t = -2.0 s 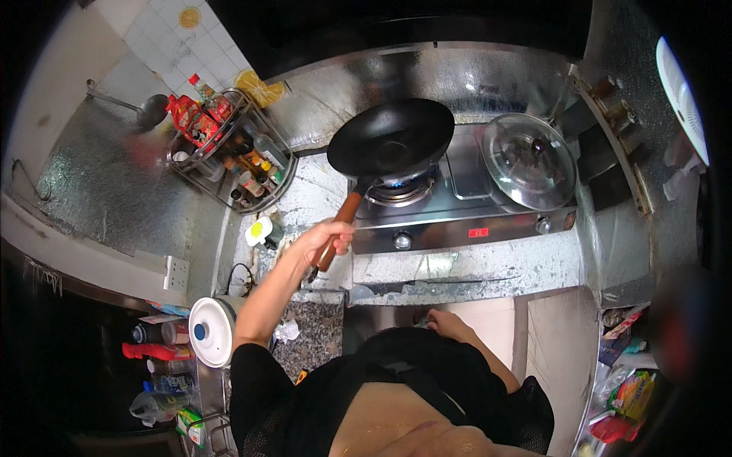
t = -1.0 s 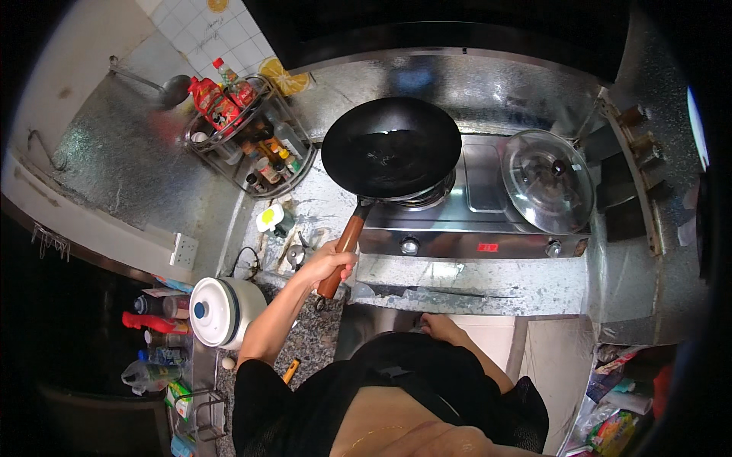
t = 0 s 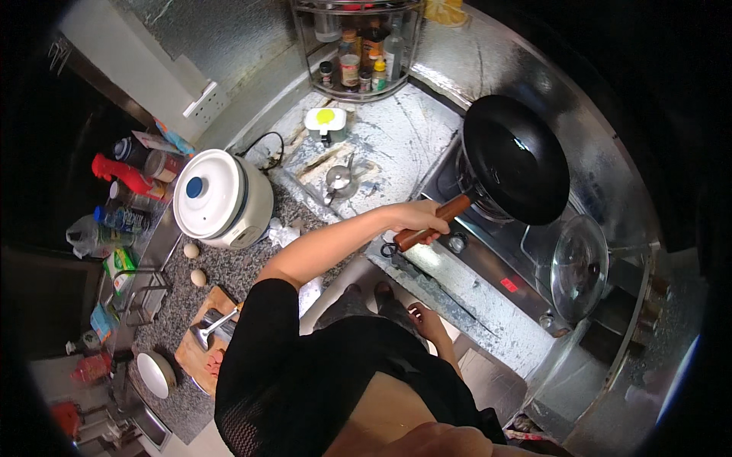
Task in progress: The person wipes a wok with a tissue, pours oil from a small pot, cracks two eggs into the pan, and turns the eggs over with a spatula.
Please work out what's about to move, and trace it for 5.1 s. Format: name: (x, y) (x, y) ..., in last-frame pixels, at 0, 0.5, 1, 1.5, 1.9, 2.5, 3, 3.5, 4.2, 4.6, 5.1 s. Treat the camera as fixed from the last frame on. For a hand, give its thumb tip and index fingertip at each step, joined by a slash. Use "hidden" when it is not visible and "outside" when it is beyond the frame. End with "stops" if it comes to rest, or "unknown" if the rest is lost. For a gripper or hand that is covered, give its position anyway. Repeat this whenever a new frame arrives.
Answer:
green seasoning box with white hinged lid: (327, 125) (325, 124) (328, 122) (352, 188) (369, 232) (365, 250) (365, 240) (374, 225) (364, 213) (359, 214) (319, 171)
small dark seasoning spoon: hidden hidden hidden (360, 165) (380, 213) (371, 215) (363, 216) (406, 195) (520, 158) (503, 141) (425, 177)
left hand: (449, 231)/(443, 229) (334, 141)/(329, 141) (326, 130)/(330, 138) (325, 219)/(325, 197) (335, 268)/(337, 237) (323, 267)/(334, 250) (336, 279)/(340, 251) (336, 265)/(337, 232) (324, 253)/(323, 228) (327, 255)/(327, 231) (297, 194)/(299, 185)
right hand: (410, 316)/(411, 308) (418, 308)/(418, 306) (416, 315)/(417, 312) (448, 234)/(444, 226) (409, 227)/(408, 217) (391, 238)/(383, 229) (384, 234)/(382, 228) (445, 203)/(447, 197) (550, 168)/(551, 169) (534, 159)/(534, 155) (448, 242)/(452, 234)

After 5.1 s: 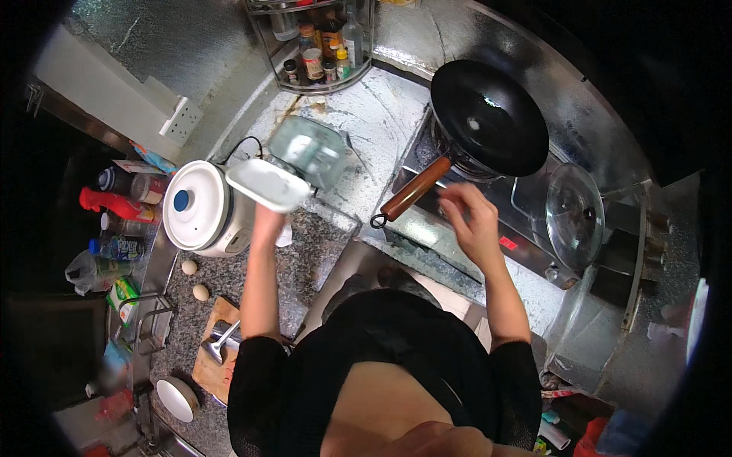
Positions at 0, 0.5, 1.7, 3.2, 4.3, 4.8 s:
green seasoning box with white hinged lid: (301, 159) (284, 135) (294, 136) stops
small dark seasoning spoon: (407, 150) (359, 185) (315, 138) hidden hidden hidden
left hand: (284, 186)/(285, 177) (284, 151)/(288, 147) (281, 171)/(284, 169) (363, 281)/(380, 291) (401, 329)/(405, 326) (365, 260)/(359, 243)
right hand: (439, 205)/(442, 196) (417, 234)/(417, 239) (319, 143)/(326, 135) (448, 208)/(460, 216) (433, 222)/(443, 228) (415, 305)/(411, 291)

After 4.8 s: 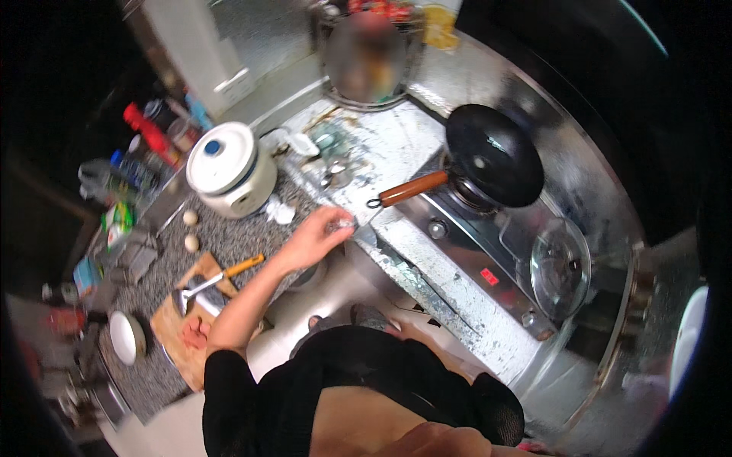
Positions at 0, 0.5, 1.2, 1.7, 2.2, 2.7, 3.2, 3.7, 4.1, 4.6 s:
black wok with wooden handle: (493, 155) (500, 154) (492, 139) (498, 155) stops
pale egg: (191, 242) (191, 242) (191, 242) (191, 242) (191, 242) (191, 242) (191, 242) (191, 242) (197, 244) (305, 244)
left hand: (353, 234)/(352, 221) (438, 207)/(426, 207) (433, 208)/(422, 212) (437, 219)/(428, 220) (439, 221)/(430, 222) (440, 200)/(433, 214) (406, 212)/(418, 230) (258, 324)/(269, 335) (234, 352)/(244, 358) (250, 340)/(258, 347)

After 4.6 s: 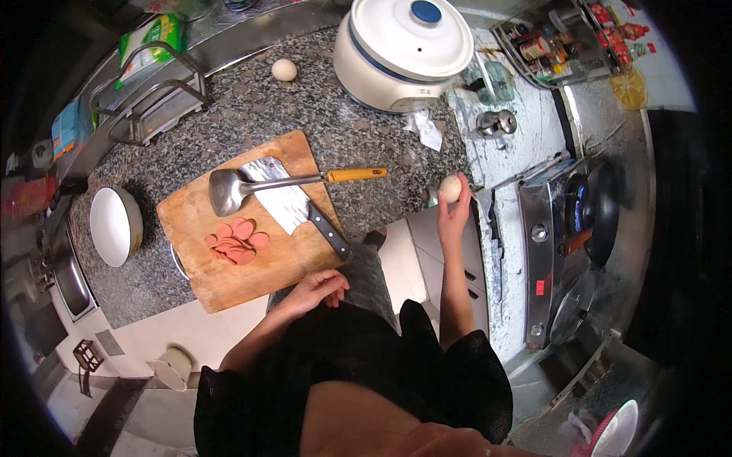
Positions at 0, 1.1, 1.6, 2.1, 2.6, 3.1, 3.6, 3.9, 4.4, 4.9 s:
pale egg: (451, 189) (614, 242) (612, 216) (598, 207) (603, 204) (594, 202) (639, 212) (670, 228) (675, 228) (641, 220)
left hand: (341, 281)/(346, 291) (601, 239)/(613, 230) (606, 216)/(606, 207) (596, 205)/(595, 199) (600, 199)/(599, 195) (586, 197)/(590, 192) (631, 198)/(637, 199) (669, 219)/(676, 217) (672, 219)/(678, 214) (635, 214)/(640, 208)
right hand: (435, 194)/(453, 176) (614, 242)/(607, 224) (604, 215)/(600, 207) (593, 205)/(589, 198) (597, 206)/(593, 196) (584, 207)/(586, 198) (632, 220)/(640, 213) (658, 229)/(667, 225) (666, 234)/(673, 229) (628, 224)/(634, 218)

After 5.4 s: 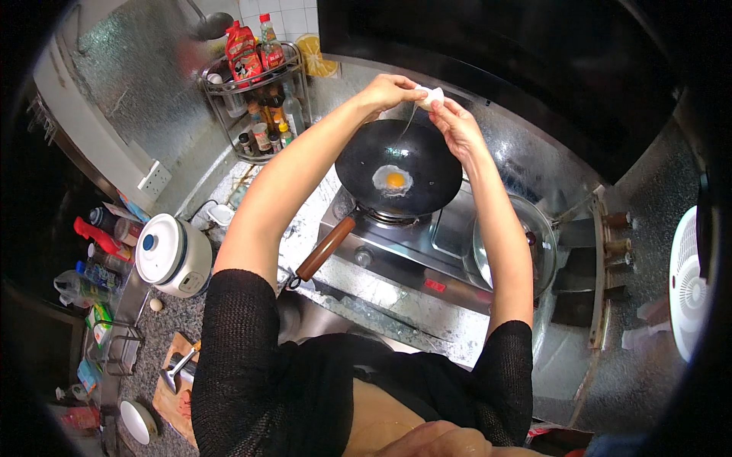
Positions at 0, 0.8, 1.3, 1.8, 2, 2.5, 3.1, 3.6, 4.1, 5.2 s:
pale egg: (431, 98) (448, 96) (495, 131) (324, 166) (182, 289) outside hidden hidden hidden hidden
left hand: (428, 93)/(419, 88) (431, 100)/(426, 97) (387, 165)/(388, 129) (258, 219)/(249, 201) (212, 364)/(200, 354) outside outside outside outside (246, 425)/(243, 423)
right hand: (435, 102)/(432, 96) (454, 100)/(451, 96) (502, 138)/(496, 128) (341, 185)/(326, 157) (194, 311)/(187, 271) outside unknown

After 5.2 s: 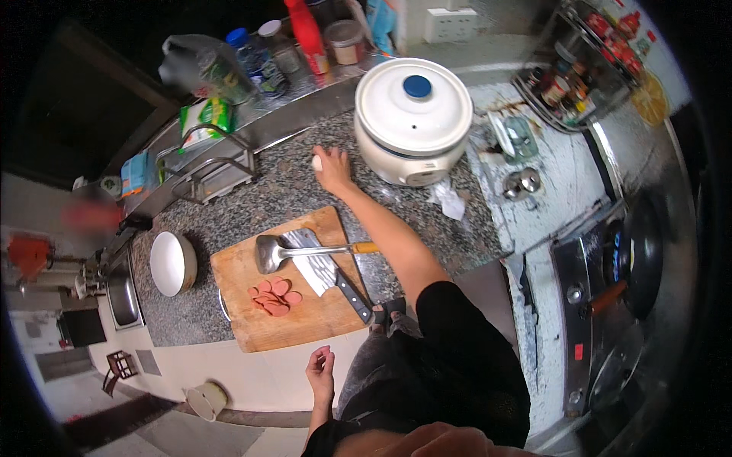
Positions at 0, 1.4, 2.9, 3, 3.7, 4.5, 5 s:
pale egg: (319, 162) (467, 260) (635, 261) (636, 261) (632, 258) (695, 266) (659, 265)
left hand: (332, 355)/(329, 349) (359, 338)/(361, 331) (630, 263)/(631, 253) (630, 262)/(631, 253) (624, 259)/(633, 252) unknown
right hand: (321, 166)/(317, 152) (465, 262)/(469, 246) (629, 268)/(627, 252) (630, 268)/(627, 251) (629, 272)/(630, 260) unknown

